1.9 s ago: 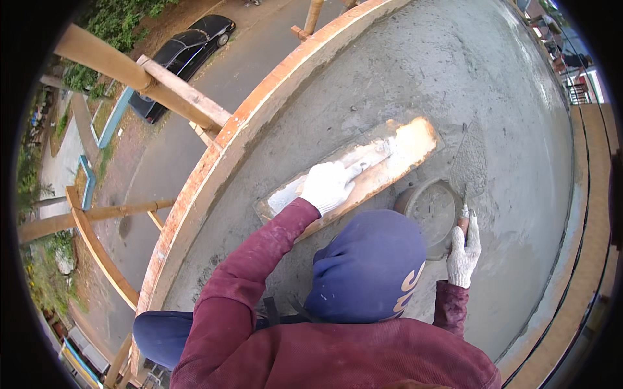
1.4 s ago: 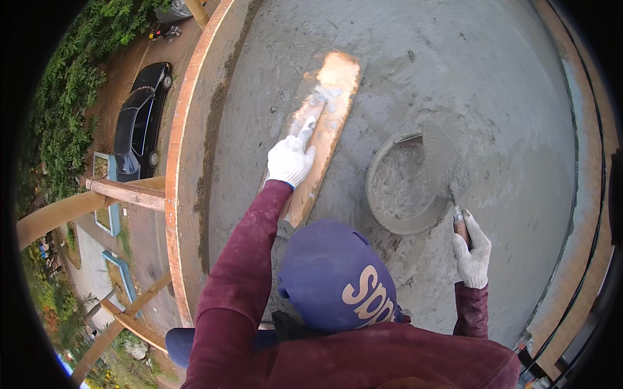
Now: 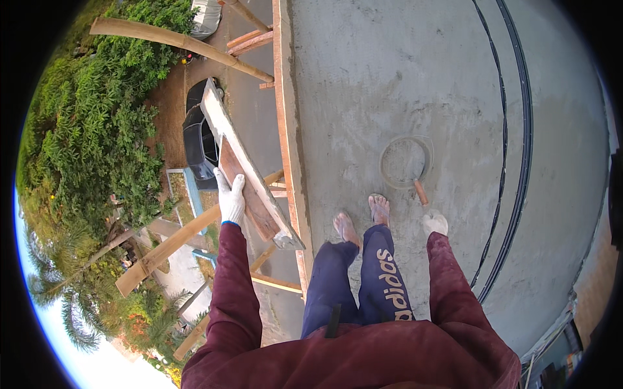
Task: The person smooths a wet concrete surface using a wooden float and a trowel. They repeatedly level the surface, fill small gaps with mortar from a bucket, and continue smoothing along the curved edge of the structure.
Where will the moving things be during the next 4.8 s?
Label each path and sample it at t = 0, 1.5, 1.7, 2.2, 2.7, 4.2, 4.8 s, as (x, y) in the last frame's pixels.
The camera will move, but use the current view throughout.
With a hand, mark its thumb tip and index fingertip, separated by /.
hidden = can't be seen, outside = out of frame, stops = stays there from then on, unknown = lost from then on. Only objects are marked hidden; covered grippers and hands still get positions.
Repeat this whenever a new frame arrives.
long wooden float: (247, 167) (286, 108) (288, 108) (288, 107) (281, 111) (427, 27) (437, 85)
metal trowel with wooden handle: (416, 182) (418, 127) (413, 146) (467, 153) (483, 123) (450, 153) (450, 153)
small round mortar bucket: (406, 162) (406, 162) (404, 165) (439, 145) (451, 129) (454, 123) (454, 123)
left hand: (240, 176)/(218, 168) (286, 119)/(269, 116) (285, 120)/(270, 119) (286, 124)/(271, 121) (282, 124)/(265, 123) (423, 45)/(413, 32) (281, 34)/(264, 30)
right hand: (426, 216)/(430, 213) (427, 151)/(429, 148) (426, 171)/(427, 169) (467, 170)/(469, 170) (478, 153)/(484, 156) (407, 65)/(425, 47) (431, 97)/(446, 88)

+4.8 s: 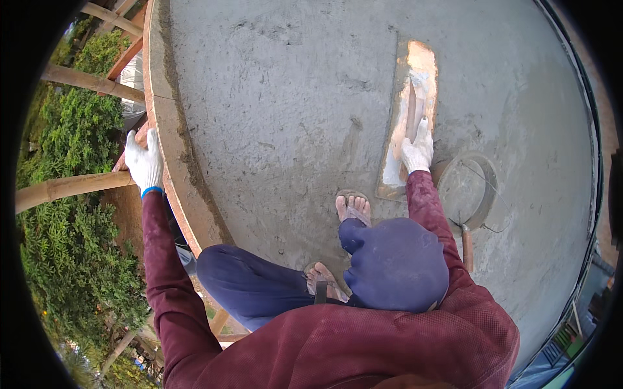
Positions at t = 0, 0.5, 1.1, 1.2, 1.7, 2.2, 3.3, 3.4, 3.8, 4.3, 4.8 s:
long wooden float: (411, 117) (395, 77) (363, 92) (375, 106) (366, 98) (364, 89) (375, 81) (353, 59) (294, 68) (263, 78) (258, 76)
left hand: (152, 130)/(131, 130) (180, 177)/(164, 174) (177, 184)/(160, 182) (179, 181)/(161, 179) (177, 185)/(159, 181) (181, 187)/(163, 182) (180, 186)/(162, 180) (178, 185)/(161, 180) (183, 177)/(163, 173) stops
right hand: (407, 139)/(424, 118) (400, 92)/(406, 71) (382, 114)/(378, 89) (391, 142)/(393, 115) (382, 130)/(382, 104) (390, 128)/(385, 100) (387, 114)/(391, 88) (360, 75)/(363, 51) (298, 68)/(301, 46) (261, 77)/(258, 51) (259, 82)/(251, 61)

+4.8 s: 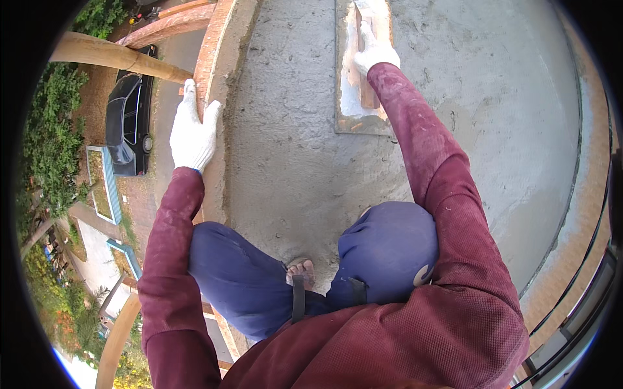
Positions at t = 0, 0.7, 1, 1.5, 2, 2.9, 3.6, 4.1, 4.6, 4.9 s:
long wooden float: (364, 51) (444, 158) (439, 168) (439, 168) (439, 168) (428, 137) (336, 138) (323, 154) (332, 159) (332, 159)
metal trowel with wooden handle: hidden hidden hidden (441, 274) (443, 273) (432, 270) (433, 263) (442, 268) (452, 271) (450, 275)
left hand: (215, 103)/(188, 82) (212, 95)/(184, 77) (198, 96)/(171, 80) (205, 92)/(177, 76) (407, 139)/(397, 91) (399, 150)/(424, 120) (309, 153)/(309, 121) (297, 191)/(283, 152) (181, 106)/(151, 98) (205, 92)/(177, 85)
right hand: (358, 55)/(364, 28) (437, 170)/(460, 156) (465, 269)/(468, 265) (439, 292)/(442, 292) (440, 289)/(442, 285) (428, 276)/(430, 276) (422, 279)/(427, 268) (416, 291)/(426, 281) (433, 305)/(443, 290) (429, 300)/(440, 287)

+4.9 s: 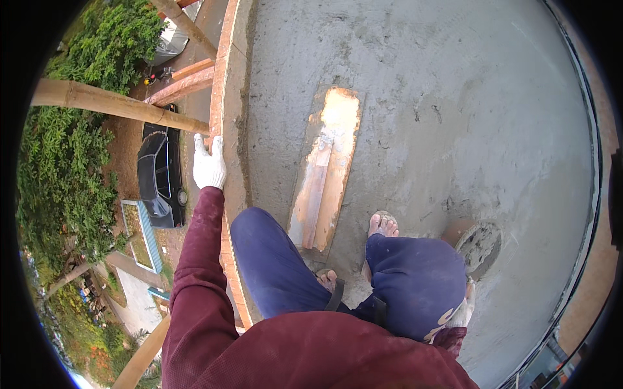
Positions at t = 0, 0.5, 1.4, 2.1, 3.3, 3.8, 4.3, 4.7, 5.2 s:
metal trowel with wooden handle: (477, 261) (477, 271) (526, 221) (427, 207) (475, 259) (460, 260) (457, 256) (472, 261) (482, 265)
right hand: (459, 292)/(471, 277) (462, 312)/(475, 295) (510, 256)/(519, 247) (413, 221)/(414, 221) (461, 288)/(468, 281) (455, 274)/(460, 269) (447, 271)/(455, 261) (450, 283)/(462, 275) (473, 295)/(484, 279)

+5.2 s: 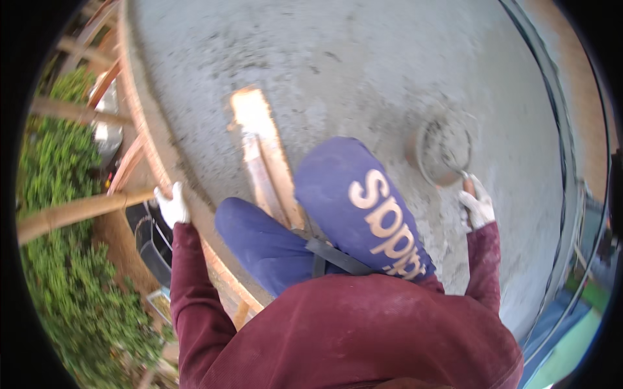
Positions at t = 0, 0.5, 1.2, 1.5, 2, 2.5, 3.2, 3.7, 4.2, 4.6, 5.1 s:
long wooden float: (265, 160) (265, 160) (265, 160) (265, 160) (265, 160) (263, 162) (286, 51) (249, 51) (231, 76) (229, 81) (248, 79)
metal trowel with wooden handle: (454, 161) (287, 57) (189, 128) (242, 74) (458, 154) hidden hidden hidden hidden hidden hidden
left hand: (176, 184)/(157, 189) (179, 189)/(157, 197) (179, 186)/(158, 194) (178, 186)/(158, 193) (172, 189)/(156, 194) (180, 180)/(160, 184) (178, 187)/(160, 192) (180, 194)/(161, 196) (181, 197)/(162, 200) (182, 193)/(162, 197) (183, 198)/(163, 201)
right hand: (461, 194)/(466, 173) (311, 68)/(305, 49) (196, 129)/(206, 132) (253, 77)/(263, 74) (477, 174)/(480, 165) (254, 185)/(248, 163) (293, 54)/(278, 35) (244, 48)/(236, 33) (234, 76)/(218, 62) (231, 82)/(216, 69) (263, 85)/(244, 68)

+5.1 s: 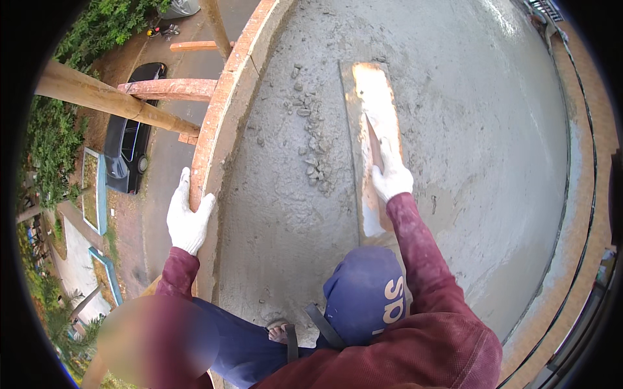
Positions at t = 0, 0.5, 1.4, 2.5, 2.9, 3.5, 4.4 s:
long wooden float: (375, 148) (384, 134) (315, 152) (401, 123) (398, 158) (353, 49) (350, 56)
left hand: (208, 195)/(183, 171) (216, 193)/(191, 166) (211, 196)/(185, 169) (211, 190)/(192, 164) (211, 196)/(190, 168) (216, 201)/(195, 172) (219, 198)/(200, 170)
right hand: (378, 169)/(383, 135) (385, 141)/(397, 111) (311, 166)/(314, 124) (405, 114)/(422, 93) (402, 158)/(422, 139) (352, 40)/(353, 15) (345, 46)/(348, 22)

